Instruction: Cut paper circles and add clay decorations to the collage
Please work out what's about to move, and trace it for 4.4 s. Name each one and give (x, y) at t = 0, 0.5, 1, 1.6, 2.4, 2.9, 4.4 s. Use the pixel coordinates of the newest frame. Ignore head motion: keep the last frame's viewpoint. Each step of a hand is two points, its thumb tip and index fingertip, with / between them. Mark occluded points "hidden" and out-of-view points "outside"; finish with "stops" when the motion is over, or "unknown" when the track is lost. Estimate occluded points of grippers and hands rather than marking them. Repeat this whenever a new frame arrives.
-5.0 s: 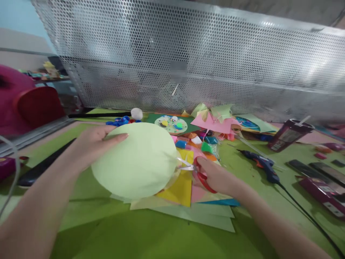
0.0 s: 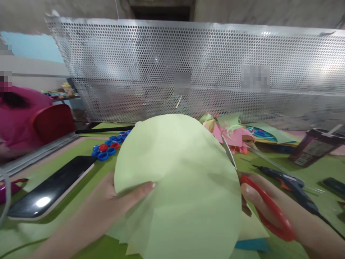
light green paper circle: (178, 189) (179, 192) (180, 196) (183, 202) (185, 206) (190, 176) (194, 208)
red-handled scissors: (249, 187) (248, 186) (248, 185) (250, 188) (252, 192) (258, 180) (265, 188)
left hand: (155, 179)/(149, 169) (155, 181)/(149, 170) (157, 188)/(151, 178) (159, 190)/(151, 179) (158, 194)/(148, 182) (158, 178)/(157, 179) (155, 178)/(148, 187)
right hand: (238, 185)/(243, 205) (236, 184)/(244, 205) (236, 185)/(245, 202) (235, 195)/(245, 204) (240, 201)/(243, 207) (244, 175)/(250, 197) (244, 184)/(262, 199)

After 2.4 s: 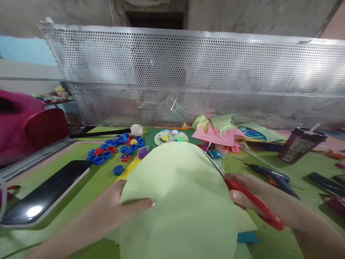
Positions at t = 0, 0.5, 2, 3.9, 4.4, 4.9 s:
light green paper circle: (178, 204) (183, 175) (187, 206) (183, 216) (181, 196) (179, 180)
red-handled scissors: (237, 187) (243, 176) (249, 183) (245, 183) (241, 187) hidden
left hand: (152, 194)/(144, 183) (152, 178)/(152, 180) (149, 179)/(143, 188) (153, 183)/(140, 201) unknown
right hand: (226, 195)/(231, 202) (229, 172)/(238, 192) (230, 180)/(247, 194) (234, 195)/(235, 202) (228, 193)/(226, 199) unknown

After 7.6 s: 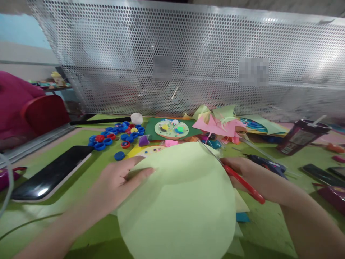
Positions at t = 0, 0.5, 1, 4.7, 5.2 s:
light green paper circle: hidden (179, 206) (183, 191) (170, 210) hidden
red-handled scissors: (231, 171) (231, 173) (236, 170) hidden (229, 179)

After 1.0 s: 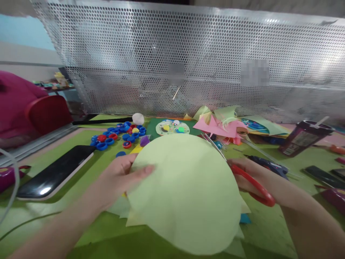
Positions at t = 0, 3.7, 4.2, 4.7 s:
light green paper circle: (184, 191) (171, 210) hidden hidden
red-handled scissors: (237, 170) hidden (230, 180) (230, 156)
left hand: (154, 164)/(153, 165) (154, 169)/(144, 175) unknown

